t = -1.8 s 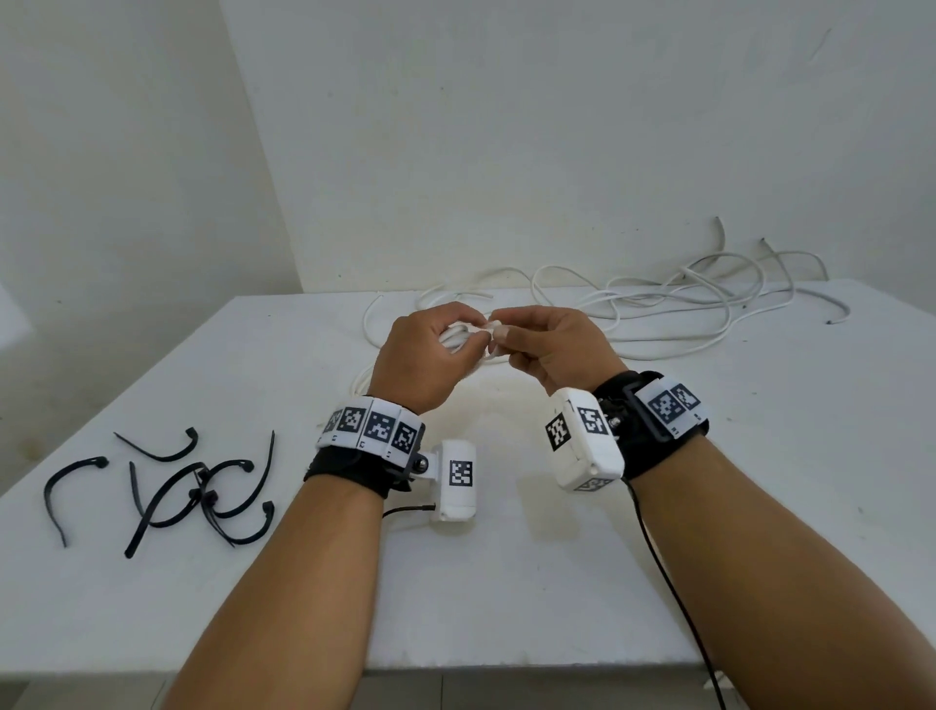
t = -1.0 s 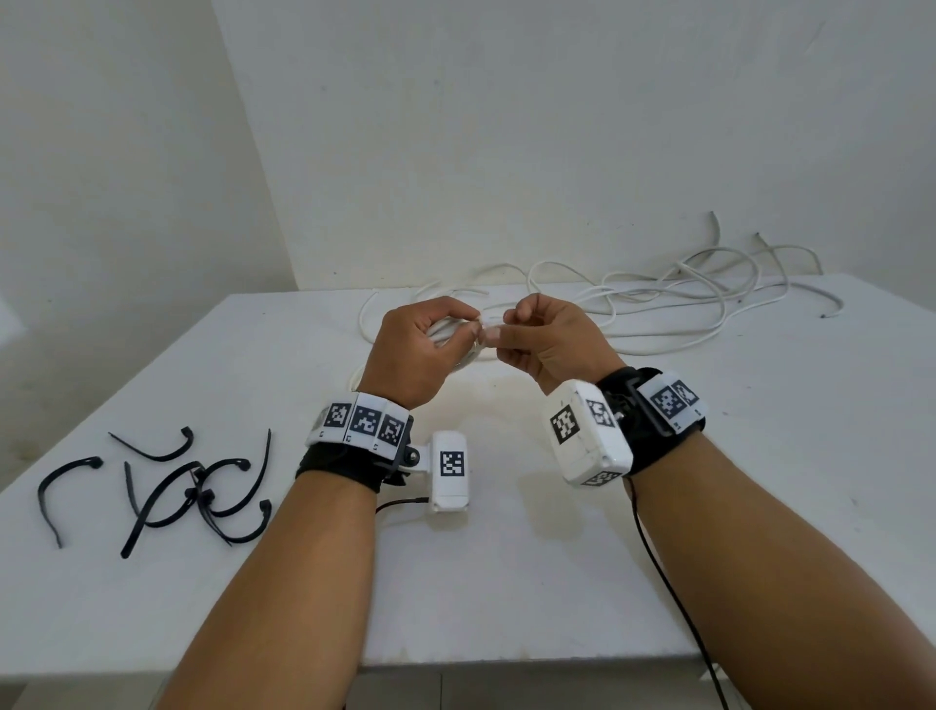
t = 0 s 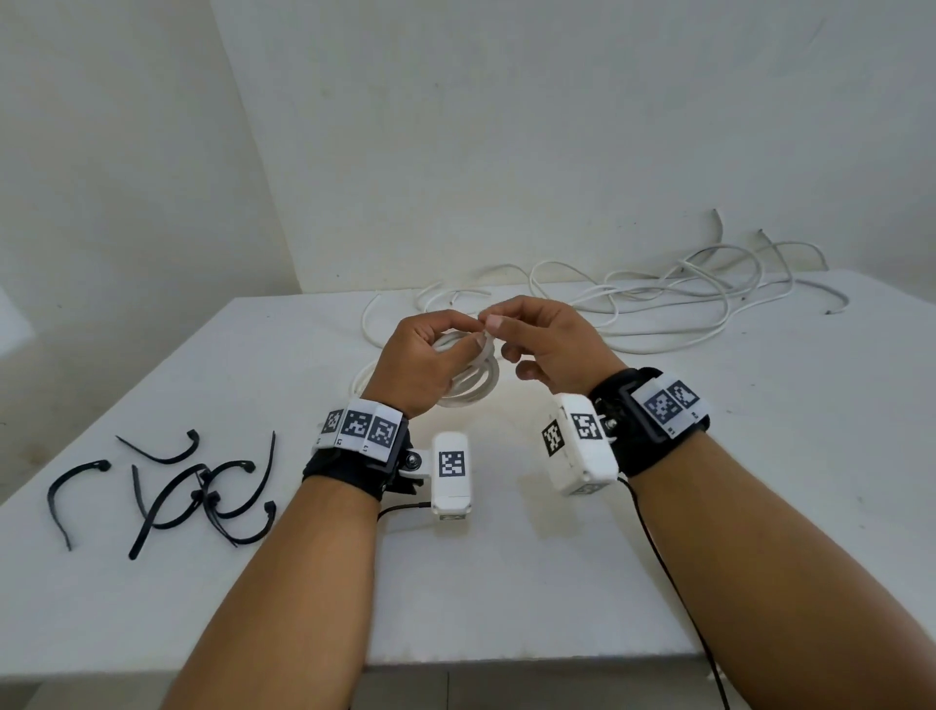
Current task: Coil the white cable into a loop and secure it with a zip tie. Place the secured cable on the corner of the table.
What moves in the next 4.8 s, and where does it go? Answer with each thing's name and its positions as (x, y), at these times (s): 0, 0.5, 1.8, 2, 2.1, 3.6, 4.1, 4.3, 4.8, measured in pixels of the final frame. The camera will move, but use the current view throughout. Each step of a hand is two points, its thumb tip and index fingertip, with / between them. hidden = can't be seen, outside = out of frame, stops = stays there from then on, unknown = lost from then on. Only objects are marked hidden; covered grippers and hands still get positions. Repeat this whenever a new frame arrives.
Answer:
white cable: (468, 372) (482, 395) (435, 359) (390, 337) (360, 330) hidden (297, 305) (290, 307) (268, 311)
white zip tie: (487, 334) (501, 342) (439, 297) (394, 275) (372, 270) hidden (308, 290) hidden hidden
left hand: (478, 333)/(485, 334) (484, 338)/(499, 351) (433, 301)/(440, 306) (365, 275)/(388, 284) (333, 255)/(369, 285) (298, 310)/(298, 293) (304, 297)/(299, 292) (353, 295)/(349, 295) (410, 367)/(417, 360)
right hand: (487, 322)/(485, 326) (504, 310)/(508, 321) (504, 356)/(505, 372) (485, 393)/(525, 392) (470, 399)/(521, 383) (427, 398)/(484, 411) (431, 399)/(483, 411) (428, 400)/(482, 412) (442, 405)/(493, 410)

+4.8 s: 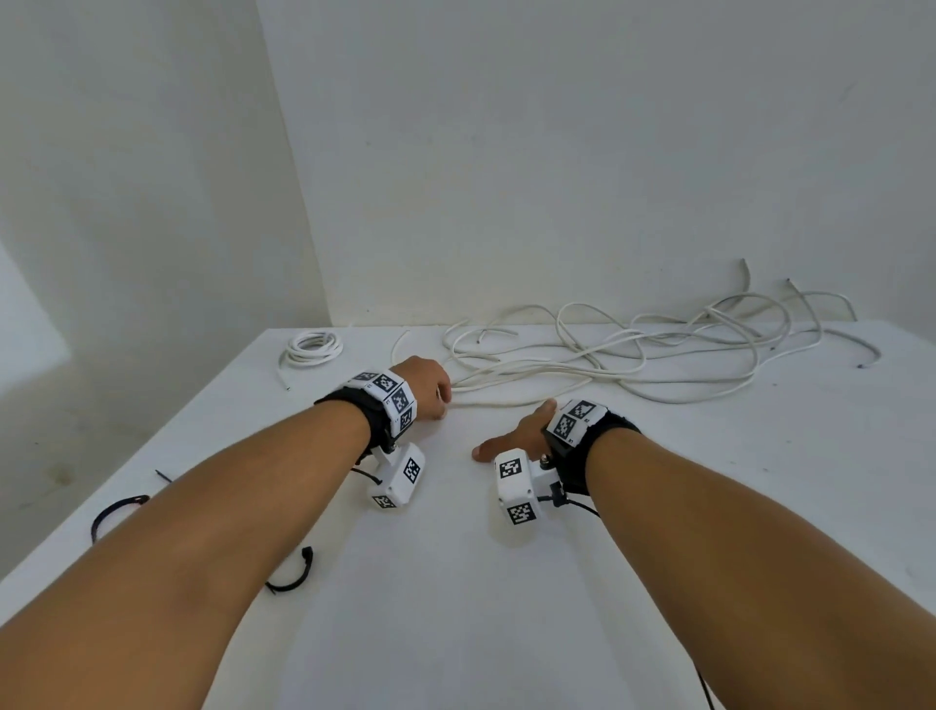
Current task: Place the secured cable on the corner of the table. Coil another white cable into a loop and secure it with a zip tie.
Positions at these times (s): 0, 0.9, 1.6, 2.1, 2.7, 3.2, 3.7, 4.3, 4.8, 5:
white cable: (456, 389) (527, 287) (564, 331) (505, 399) (554, 385) (582, 352) (504, 410) (544, 400) (576, 343) (531, 390)
left hand: (441, 408)/(447, 401) (502, 310)/(494, 347) (519, 266)/(537, 301) (495, 302)/(498, 333) (530, 381)/(504, 440) (539, 282)/(536, 350) (502, 309)/(505, 345) (535, 386)/(513, 439) (560, 325)/(546, 386) (516, 264)/(524, 321)
right hand: (476, 452)/(523, 456) (551, 271)/(552, 277) (532, 346)/(535, 399) (523, 414)/(513, 418) (578, 367)/(580, 361) (554, 351)/(553, 401) (521, 423)/(520, 450) (569, 379)/(573, 376) (562, 352)/(582, 404) (539, 394)/(538, 440)

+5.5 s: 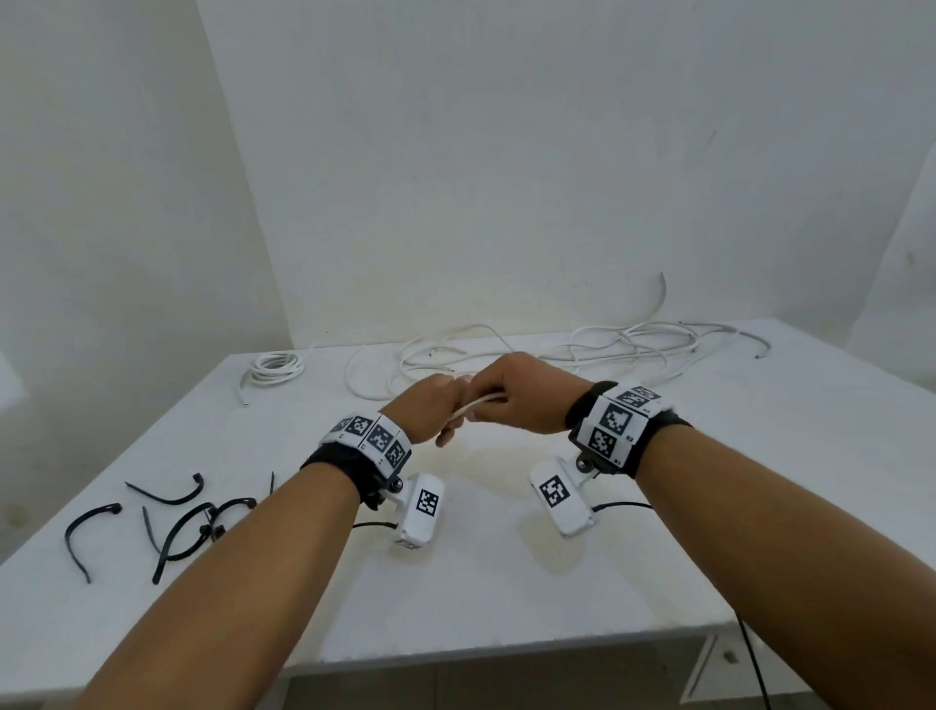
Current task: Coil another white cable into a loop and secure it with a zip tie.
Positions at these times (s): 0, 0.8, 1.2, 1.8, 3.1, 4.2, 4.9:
white cable: (474, 403) (457, 341) (457, 403) (471, 393) (474, 419) (482, 364) (473, 376)
left hand: (467, 381)/(455, 421) (454, 294)/(463, 339) (467, 339)/(455, 369) (497, 361)/(466, 402) (484, 361)/(480, 427) (473, 308)/(466, 369) (452, 329)/(462, 344)
right hand: (473, 411)/(468, 418) (477, 367)/(474, 413) (454, 408)/(459, 419) (488, 373)/(498, 368) (484, 414)/(484, 416) (495, 361)/(491, 341) (490, 357)/(492, 332)

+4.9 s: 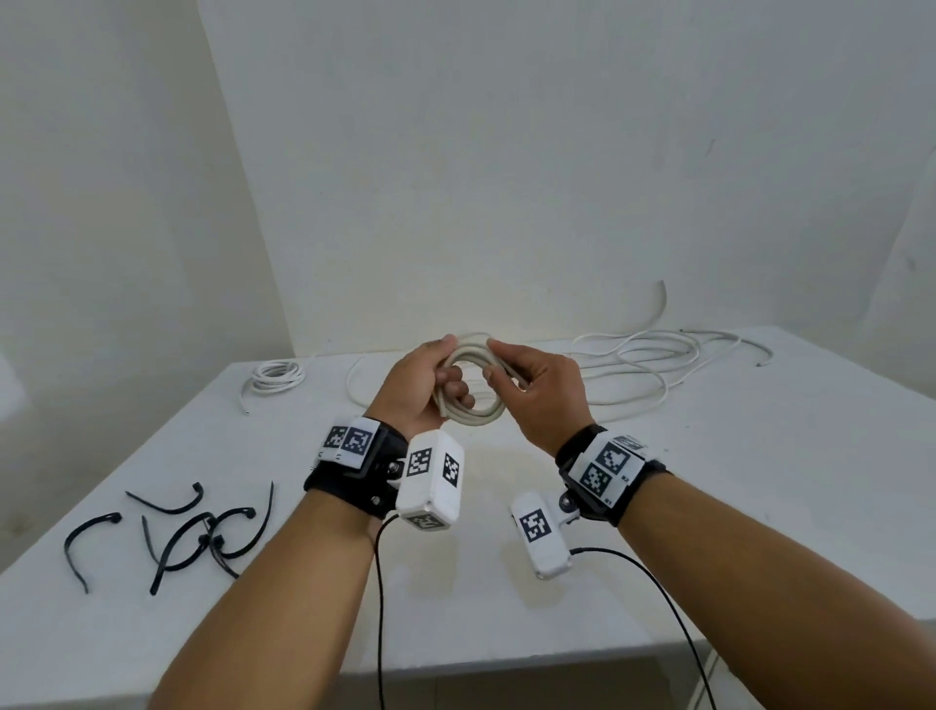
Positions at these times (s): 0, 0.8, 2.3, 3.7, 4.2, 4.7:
white cable: (472, 385) (388, 411) (222, 455) (457, 466) (446, 439) (449, 459)
black zip tie: hidden hidden (296, 490) (451, 442) (423, 425) (442, 423)
left hand: (451, 338)/(461, 354) (370, 375)/(396, 377) (206, 417)/(188, 437) (461, 417)/(455, 434) (422, 408)/(423, 420) (436, 416)/(441, 430)
right hand: (489, 366)/(491, 341) (407, 385)/(385, 375) (340, 475)/(348, 484) (455, 408)/(470, 404) (439, 487)/(430, 440) (446, 401)/(449, 401)

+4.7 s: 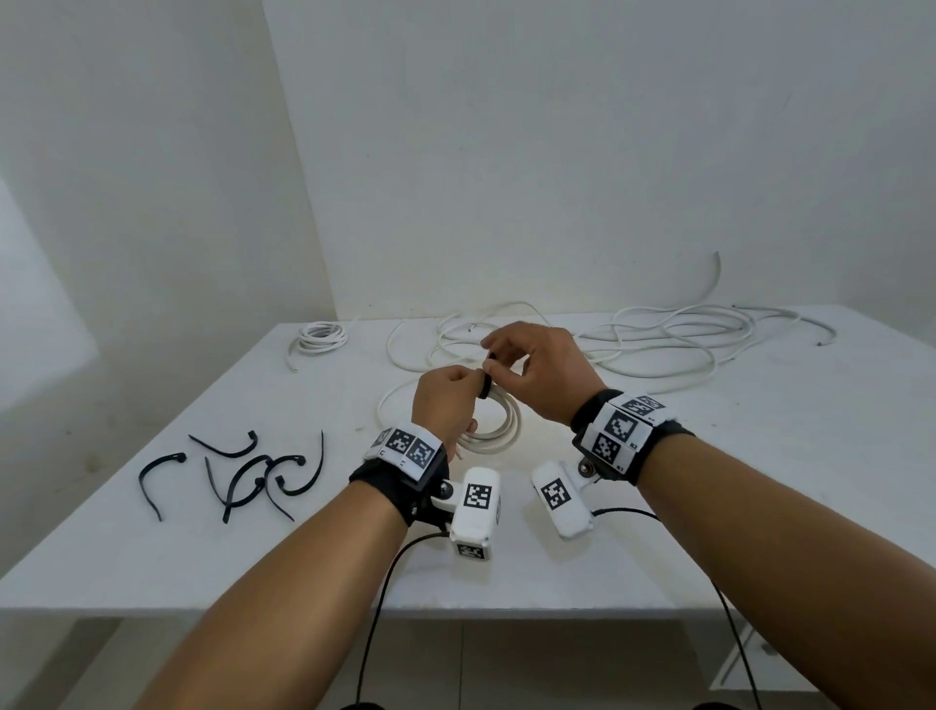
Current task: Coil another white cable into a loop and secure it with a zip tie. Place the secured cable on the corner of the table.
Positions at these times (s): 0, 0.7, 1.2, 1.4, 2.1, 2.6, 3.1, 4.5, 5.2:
white cable: (491, 420) (494, 421) (479, 410) (477, 412) (480, 416) (481, 420) (489, 429) (399, 385) (383, 355)
black zip tie: (486, 384) (493, 381) (482, 383) (480, 382) (484, 382) (507, 395) (503, 398) (405, 354) (370, 290)
left hand: (480, 377)/(484, 391) (493, 370)/(501, 379) (467, 365)/(471, 373) (468, 368)/(470, 376) (474, 371)/(476, 381) (495, 374)/(498, 379) (501, 378)/(505, 381) (384, 349)/(391, 345) (368, 330)/(361, 313)
right hand: (491, 362)/(494, 363) (498, 352)/(503, 358) (491, 347)/(491, 346) (487, 364)/(478, 361) (493, 367)/(483, 366) (496, 372)/(510, 365) (499, 359)/(504, 371) (485, 417)/(533, 400) (475, 416)/(520, 424)

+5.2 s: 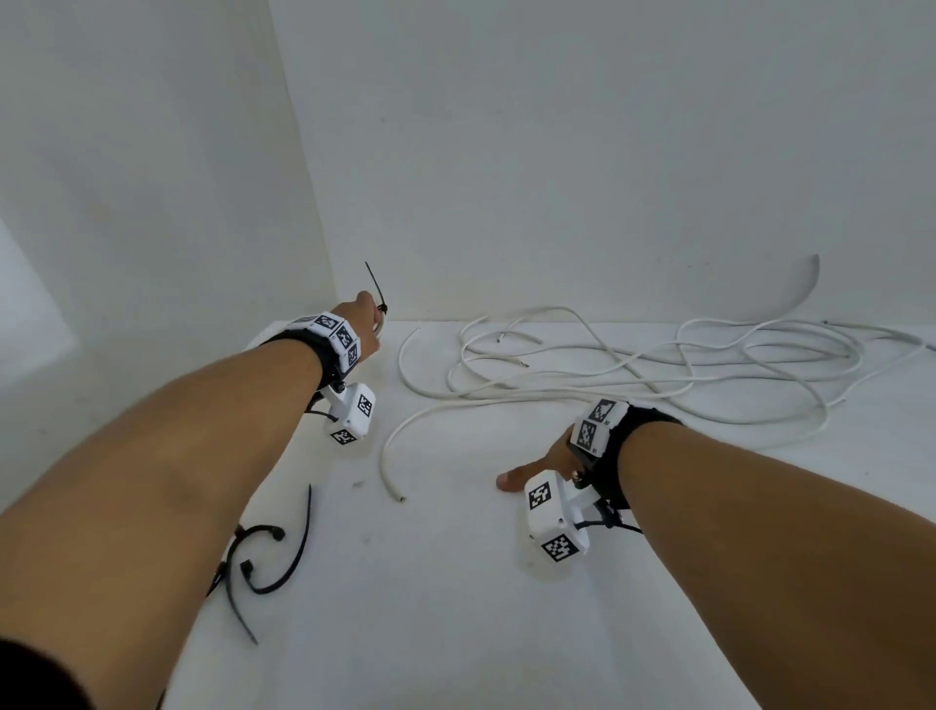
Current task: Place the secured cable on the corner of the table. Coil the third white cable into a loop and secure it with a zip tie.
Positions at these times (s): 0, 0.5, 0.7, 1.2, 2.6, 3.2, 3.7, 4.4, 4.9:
white cable: (390, 379) (382, 353) (380, 345) hidden (357, 379) stops
black zip tie: (377, 293) (395, 314) stops
white cable: (505, 389) (505, 389) (505, 389) (449, 396) (576, 369) (532, 488) (582, 457) (552, 508) (535, 515)
left hand: (374, 341)/(365, 319) (382, 349)/(391, 342) (385, 335)/(389, 329) (402, 372)/(407, 370) (524, 355)/(513, 404) (488, 316)/(509, 352) (521, 404)/(505, 448) (518, 248)/(523, 328) (527, 337)/(515, 404)
right hand: (509, 479)/(570, 494) (507, 484)/(566, 489) (502, 485)/(563, 491) (508, 482)/(565, 487) (579, 330)/(562, 330) (520, 433)/(533, 455) (553, 408)/(548, 409) (520, 382)/(507, 445) (506, 466)/(524, 492)

